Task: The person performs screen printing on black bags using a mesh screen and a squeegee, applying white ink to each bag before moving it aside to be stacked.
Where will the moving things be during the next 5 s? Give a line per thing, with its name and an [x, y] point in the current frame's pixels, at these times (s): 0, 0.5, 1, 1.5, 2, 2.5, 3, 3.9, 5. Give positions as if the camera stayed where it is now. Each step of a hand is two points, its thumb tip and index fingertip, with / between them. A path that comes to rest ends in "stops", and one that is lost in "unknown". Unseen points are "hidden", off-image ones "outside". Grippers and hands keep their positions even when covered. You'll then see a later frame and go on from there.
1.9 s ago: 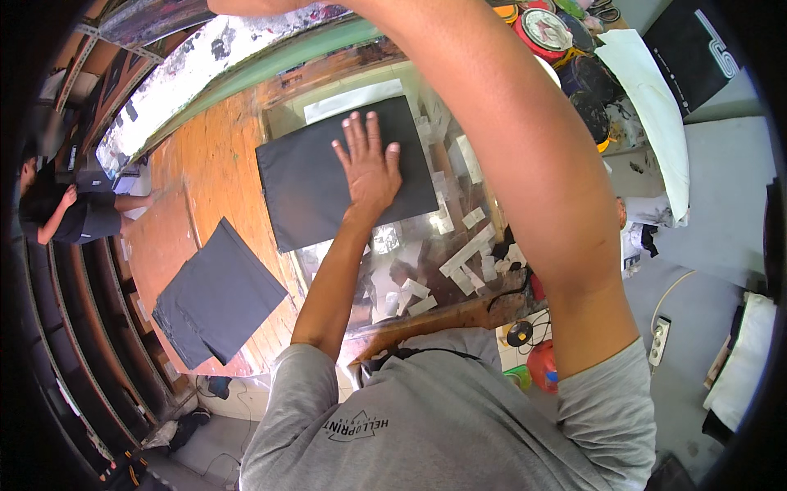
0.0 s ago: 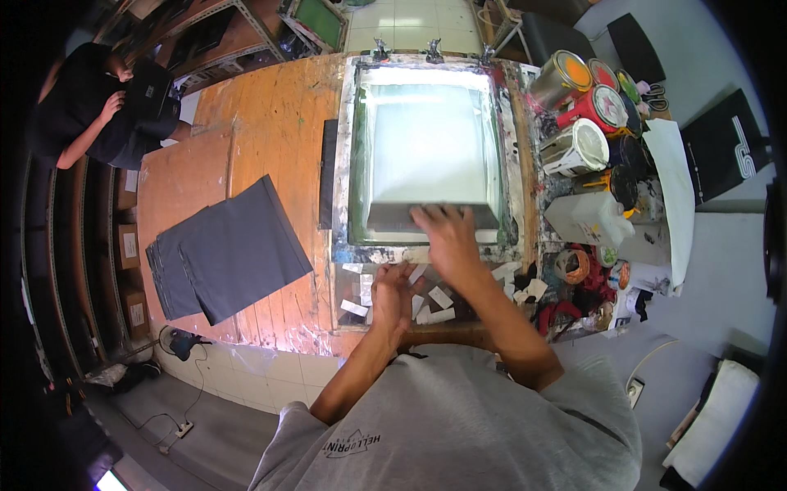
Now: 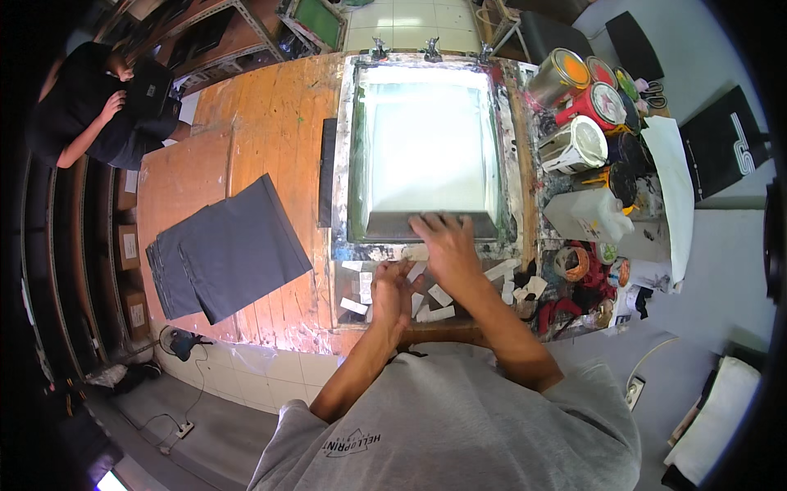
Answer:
mesh printing screen frame: [428, 160] [428, 159] [429, 156] [430, 151] [433, 85] [432, 30] [447, 22] [437, 29] hidden
dark squeegee: [430, 225] [431, 239] [429, 120] [438, 223] [502, 28] outside outside outside hidden
black plastic bag: [327, 173] [327, 173] [327, 173] [327, 173] [402, 174] [365, 167] [216, 189] [216, 189] hidden
black plastic bag: [240, 249] [240, 249] [240, 249] [240, 249] [240, 249] [240, 249] [246, 257] [268, 242] [405, 172]
left hand: [399, 263]/[399, 262] [395, 257]/[398, 251] [392, 263]/[398, 260] [399, 265]/[392, 260] [323, 174]/[318, 180] [286, 176]/[278, 180] [314, 256]/[302, 257] [324, 228]/[309, 216] [433, 222]/[421, 190]
right hand: [436, 238]/[417, 215] [427, 255]/[415, 232] [433, 131]/[414, 118] [450, 240]/[429, 214] [503, 35]/[476, 2] outside outside outside unknown

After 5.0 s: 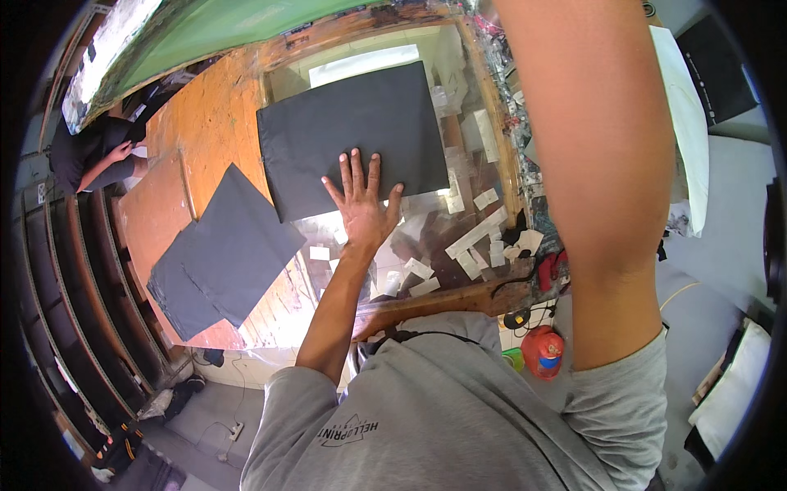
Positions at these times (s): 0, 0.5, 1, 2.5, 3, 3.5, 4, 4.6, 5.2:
mesh printing screen frame: hidden hidden [248, 12] [366, 120] [372, 119] [371, 120] [366, 115] [240, 91] [255, 31]
dark squeegee: hidden hidden hidden [388, 180] [396, 208] [370, 97] [383, 190] outside outside
black plastic bag: [353, 141] [353, 138] [353, 141] [270, 162] [270, 162] [270, 162] [270, 162] [342, 152] [344, 140]
left hand: [397, 187]/[374, 156] [397, 185]/[375, 155] [396, 189]/[374, 158] [363, 238]/[366, 236] [362, 234]/[368, 225] [362, 242]/[370, 236] [362, 247]/[360, 244] [264, 180]/[268, 181] [276, 175]/[265, 171]

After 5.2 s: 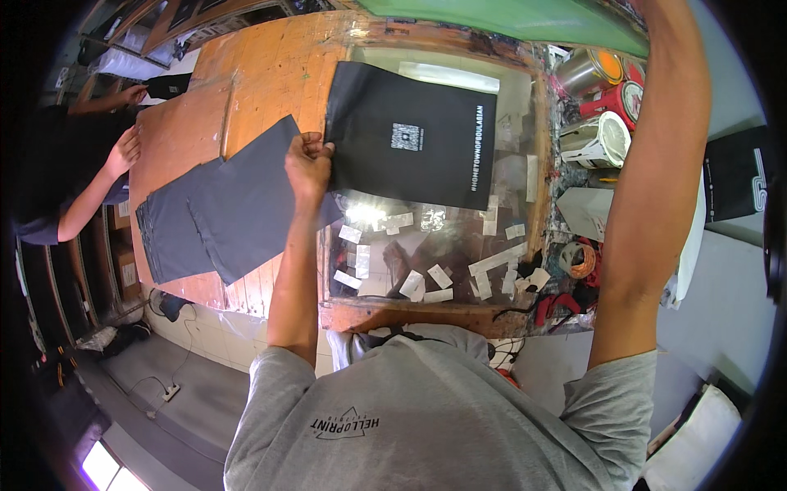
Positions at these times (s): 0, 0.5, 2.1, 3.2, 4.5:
mesh printing screen frame: [464, 14] outside [445, 1] [455, 120] [441, 132]
dark squeegee: outside outside hidden [463, 154] [434, 208]
black plastic bag: [412, 137] [182, 30] [182, 30] [182, 30] hidden
black plastic bag: [252, 203] [252, 203] [421, 142] [333, 125] [333, 125]
left hand: [326, 146]/[316, 138] [267, 189]/[253, 192] [437, 199]/[439, 169] [392, 242]/[395, 223] [396, 228]/[403, 223]

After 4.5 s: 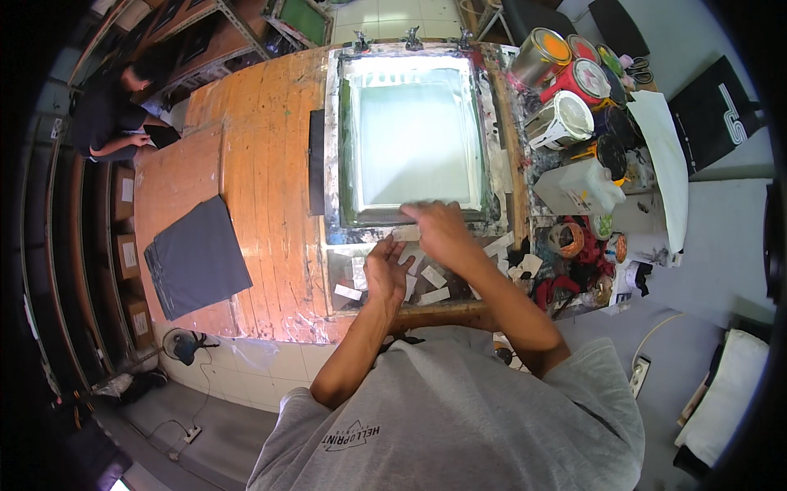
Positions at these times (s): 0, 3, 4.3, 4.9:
mesh printing screen frame: [414, 145] hidden [386, 17] [379, 20]
black plastic bag: [202, 258] [275, 221] [386, 153] [389, 159]
left hand: [387, 239]/[393, 234] [298, 216]/[266, 222] [440, 188]/[441, 160] [423, 204]/[422, 179]

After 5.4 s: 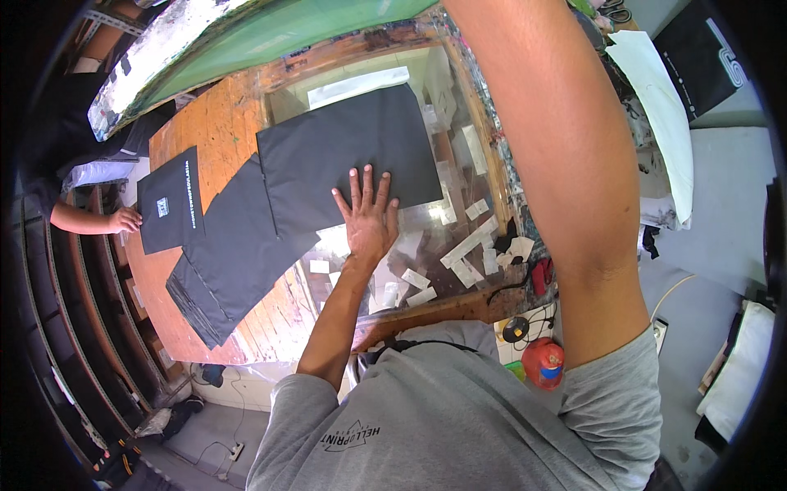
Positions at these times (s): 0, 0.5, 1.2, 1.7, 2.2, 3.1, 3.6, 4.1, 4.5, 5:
mesh printing screen frame: [252, 37] [326, 126] [365, 140] [365, 138] [367, 137] [356, 138] [258, 116] [260, 31] [279, 23] [279, 29]
dark squeegee: hidden [303, 120] [355, 90] [385, 218] [387, 219] [379, 212] [307, 4] hidden hidden hidden
black plastic bag: [349, 160] [267, 185] [267, 185] [267, 185] [267, 185] [267, 185] [327, 183] [320, 159] [86, 153] [86, 153]
black plastic bag: [240, 243] [240, 243] [240, 243] [240, 243] [240, 243] [240, 243] [240, 243] [240, 243] [240, 243] [201, 273]
left hand: [393, 202]/[385, 174] [349, 248]/[314, 216] [363, 254]/[366, 254] [362, 250]/[368, 245] [367, 252]/[367, 245] [365, 260]/[361, 253] [260, 186]/[268, 186] [258, 190]/[254, 196] [250, 227]/[242, 233] [291, 217]/[286, 213]
right hand: outside [347, 138]/[293, 110] [362, 98]/[337, 90] [385, 235]/[364, 216] [389, 234]/[371, 216] [398, 224]/[361, 206] [315, 12]/outside outside outside outside

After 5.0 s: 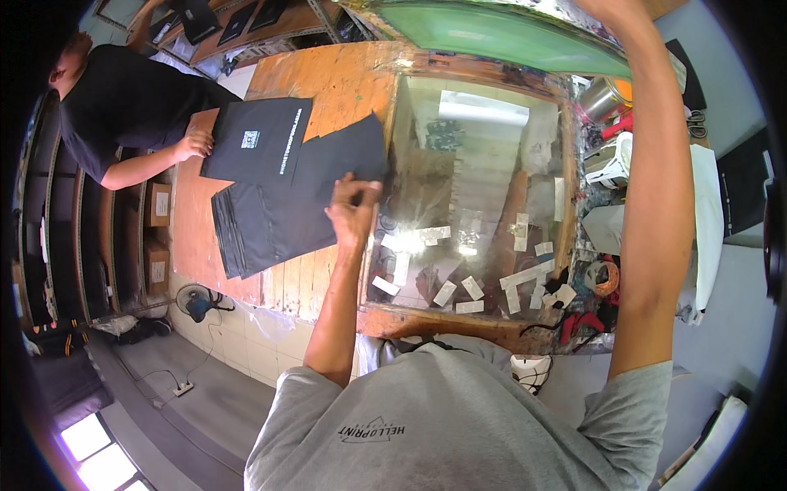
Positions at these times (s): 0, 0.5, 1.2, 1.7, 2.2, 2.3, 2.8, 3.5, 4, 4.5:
mesh printing screen frame: [498, 34] [480, 25] [478, 26] [478, 24] [512, 126] [489, 140] [475, 154] stops
dark squeegee: hidden hidden hidden hidden [502, 116] [496, 170] [484, 84] [473, 212] [471, 195] [480, 141]
black plastic bag: [322, 184] [456, 158] [456, 163] [455, 164] [401, 146] [386, 141] stops
left hand: [381, 190]/[376, 185] [492, 204]/[499, 180] [472, 219]/[469, 185] [471, 220]/[470, 186] [452, 236]/[442, 200] [428, 245]/[433, 230] [432, 246]/[437, 250] [433, 243]/[440, 239] [431, 252]/[431, 249] [431, 254]/[430, 250]
right hand: outside outside outside outside [518, 144]/[503, 100] [504, 185]/[489, 151] [486, 96]/[468, 80] [476, 227]/[460, 204] [468, 207]/[459, 188] [487, 153]/[466, 136]

